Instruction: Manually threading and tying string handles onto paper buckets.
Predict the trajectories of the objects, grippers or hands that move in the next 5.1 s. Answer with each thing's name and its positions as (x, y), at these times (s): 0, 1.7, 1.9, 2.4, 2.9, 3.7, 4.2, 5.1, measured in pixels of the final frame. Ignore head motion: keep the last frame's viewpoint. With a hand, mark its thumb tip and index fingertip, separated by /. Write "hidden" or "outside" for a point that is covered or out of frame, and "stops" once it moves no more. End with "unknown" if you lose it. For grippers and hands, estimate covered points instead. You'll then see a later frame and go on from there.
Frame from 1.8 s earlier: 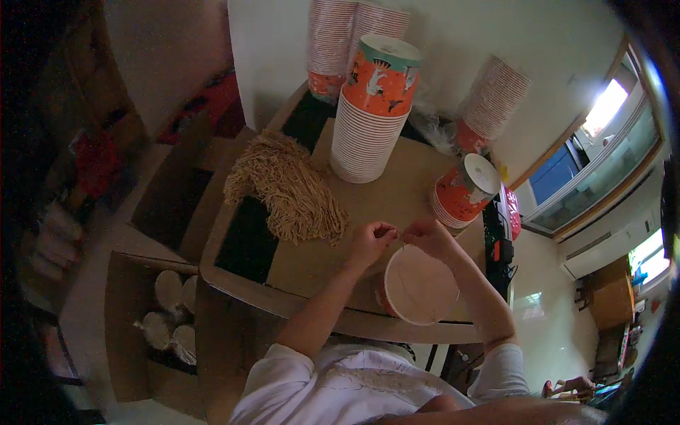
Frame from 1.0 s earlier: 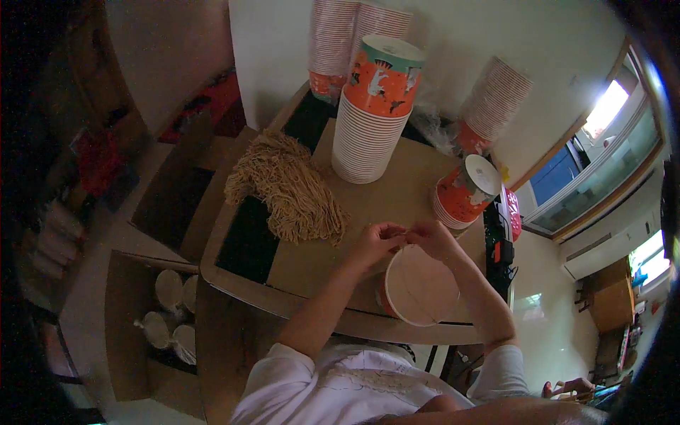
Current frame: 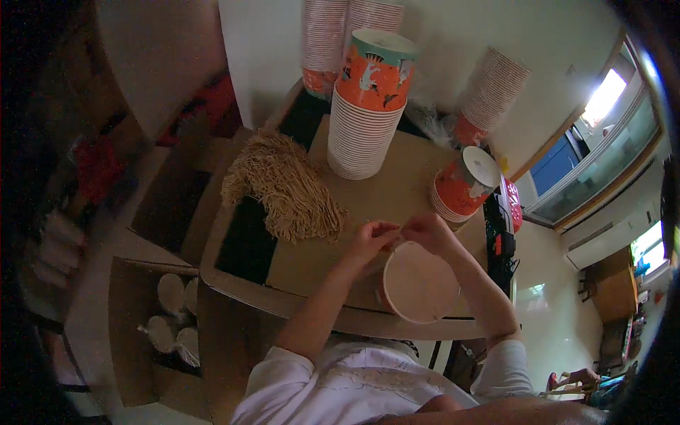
orange and green paper bucket: (419, 282) (419, 282) (419, 282) (419, 282) (419, 282) (419, 281) (417, 283) (413, 297)
tan string handle: (402, 233) (404, 230) (408, 232) (408, 238) (408, 234) (410, 243) (407, 237) (414, 248)
left hand: (396, 233)/(396, 228) (387, 226)/(386, 228) (401, 228)/(401, 233) (400, 222)/(399, 223) (401, 219)/(399, 217) (404, 226)/(405, 229) (396, 229)/(396, 231) (403, 241)/(406, 226)

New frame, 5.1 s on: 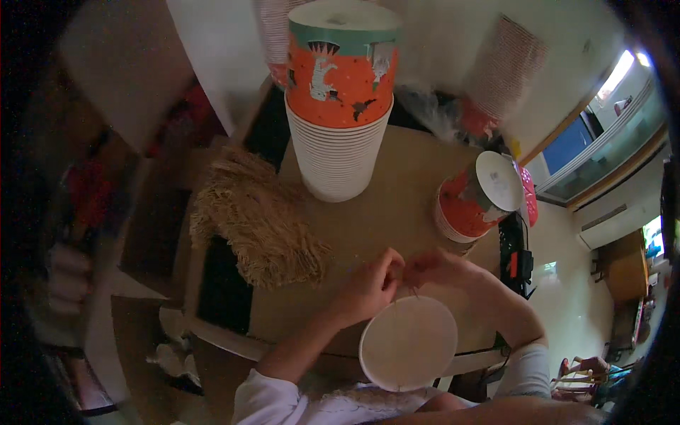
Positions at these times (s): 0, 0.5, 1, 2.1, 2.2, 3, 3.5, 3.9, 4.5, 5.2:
orange and green paper bucket: (409, 342) (409, 344) (407, 348) (406, 347) (406, 347) (407, 349) (410, 336) (403, 335) (398, 332) (400, 329)
tan string handle: (410, 290) (371, 313) (393, 304) (392, 305) (392, 305) (391, 308) (397, 274) (371, 296) (351, 318) (350, 320)
left hand: (396, 284)/(399, 267) (367, 290)/(369, 275) (410, 295)/(409, 292) (403, 288)/(403, 285) (405, 290)/(404, 287) (404, 290)/(405, 287) (383, 270)/(383, 265) (382, 303)/(376, 293) (367, 320)/(352, 303) (349, 303)/(348, 305)
right hand: (408, 280)/(407, 283) (424, 297)/(422, 300) (424, 296)/(421, 296) (423, 302)/(423, 299) (422, 300)/(423, 297) (425, 305)/(425, 303) (439, 308)/(439, 290) (445, 320)/(448, 306) (424, 282)/(426, 278) (435, 277)/(434, 279)

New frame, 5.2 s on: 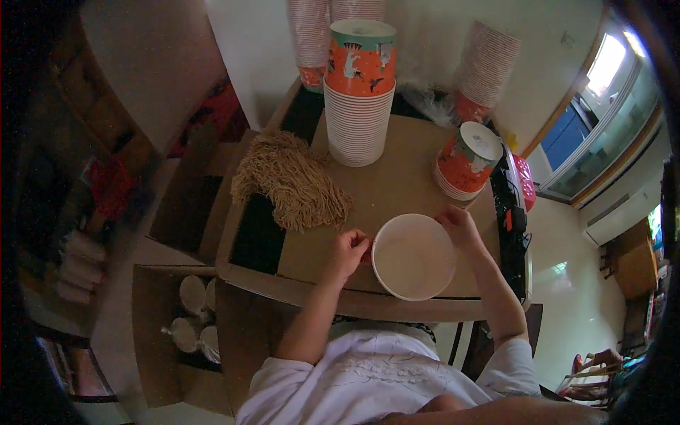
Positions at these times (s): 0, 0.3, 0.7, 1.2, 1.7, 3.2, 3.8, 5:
orange and green paper bucket: (413, 256) (418, 256) (422, 258) (417, 266) (414, 271) (432, 256) (487, 141) (457, 145)
left hand: (369, 236)/(368, 240) (385, 241)/(380, 233) (371, 246)/(372, 234) (372, 256)/(375, 246) (373, 258)/(373, 253) (398, 285)/(391, 278) (405, 259)/(403, 236) (394, 253)/(392, 237)
right hand: (439, 217)/(438, 220) (437, 217)/(427, 225) (439, 196)/(433, 193) (383, 233)/(381, 229) (379, 251)/(384, 245) (457, 232)/(451, 214) (531, 158)/(530, 146) (490, 158)/(478, 140)

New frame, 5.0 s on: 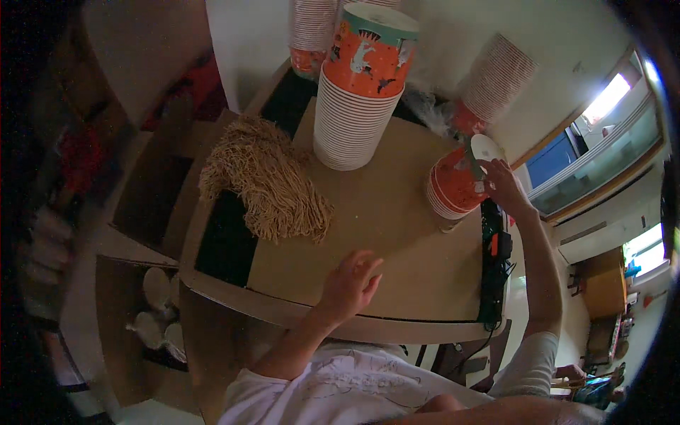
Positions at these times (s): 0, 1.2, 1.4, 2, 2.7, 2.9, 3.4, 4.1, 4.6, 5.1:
orange and green paper bucket: (371, 51) (371, 51) (375, 54) (375, 52) (382, 22) (386, 7) (445, 60) (403, 260) (418, 260) (420, 248)
left hand: (378, 278)/(379, 262) (324, 115)/(322, 113) (321, 81)/(319, 85) (323, 77)/(320, 84) (324, 45)/(318, 53) (328, 29)/(324, 37) (346, 52)/(344, 54) outside outside outside
right hand: (492, 184)/(482, 163) (426, 117)/(423, 110) (416, 91)/(410, 94) (410, 89)/(408, 95) (420, 61)/(422, 65) (424, 48)/(426, 53) (494, 72)/(478, 62) (440, 285)/(441, 284) (456, 276)/(457, 270) (451, 277)/(450, 271)

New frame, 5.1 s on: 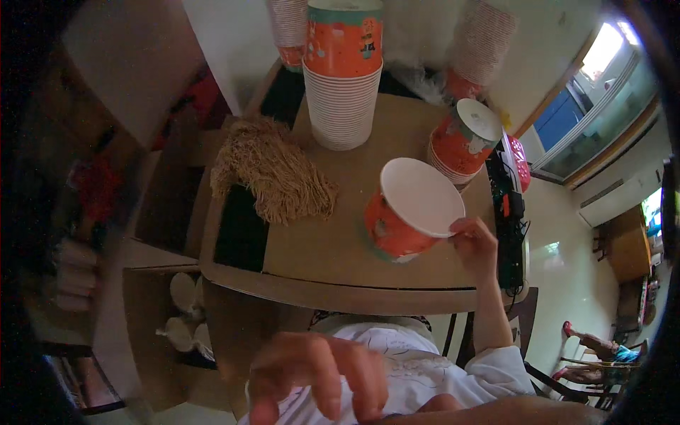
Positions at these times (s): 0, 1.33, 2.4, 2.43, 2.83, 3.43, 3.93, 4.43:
orange and green paper bucket: (413, 209) (416, 209) (416, 209) (416, 209) (410, 232) (405, 251) (408, 250) (415, 247)
tan string handle: hidden (378, 302) (518, 272) (524, 273) (447, 222) (405, 233) (390, 223) (385, 219)
left hand: outside (387, 331)/(381, 327) (375, 218)/(371, 215) (377, 205)/(371, 202) (377, 214)/(375, 204) (362, 215)/(368, 205) (368, 219)/(378, 209) (373, 222)/(380, 214)
right hand: (453, 235)/(450, 229) (404, 283)/(401, 275) (564, 260)/(563, 253) (575, 260)/(575, 253) (443, 208)/(438, 210) (391, 226)/(390, 230) stops

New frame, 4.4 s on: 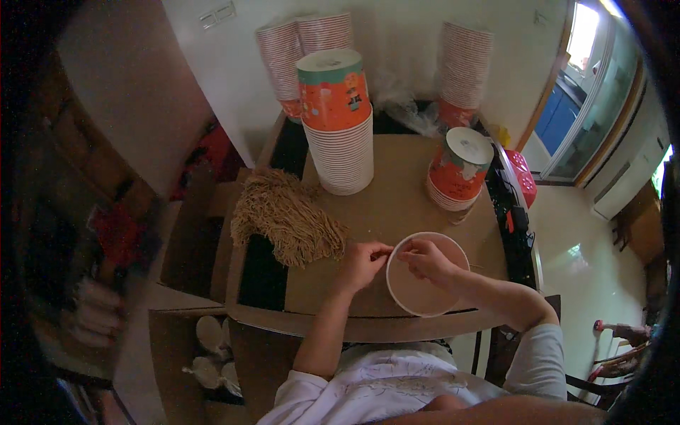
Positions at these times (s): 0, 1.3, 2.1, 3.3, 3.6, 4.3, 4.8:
tan string handle: (396, 252) (402, 242) (413, 235) (410, 238) (409, 242) (401, 239) (406, 244)
left hand: (385, 256)/(392, 248) (404, 239)/(408, 239) (414, 235)/(414, 238) (408, 247)/(406, 249) (408, 246)/(406, 250) (396, 251)/(394, 248) (395, 251)/(397, 246)
right hand: (399, 255)/(400, 258) (408, 237)/(415, 240) (416, 231)/(416, 229) (415, 230)/(415, 229) (418, 235)/(418, 237) (406, 231)/(408, 231) (409, 235)/(408, 235)

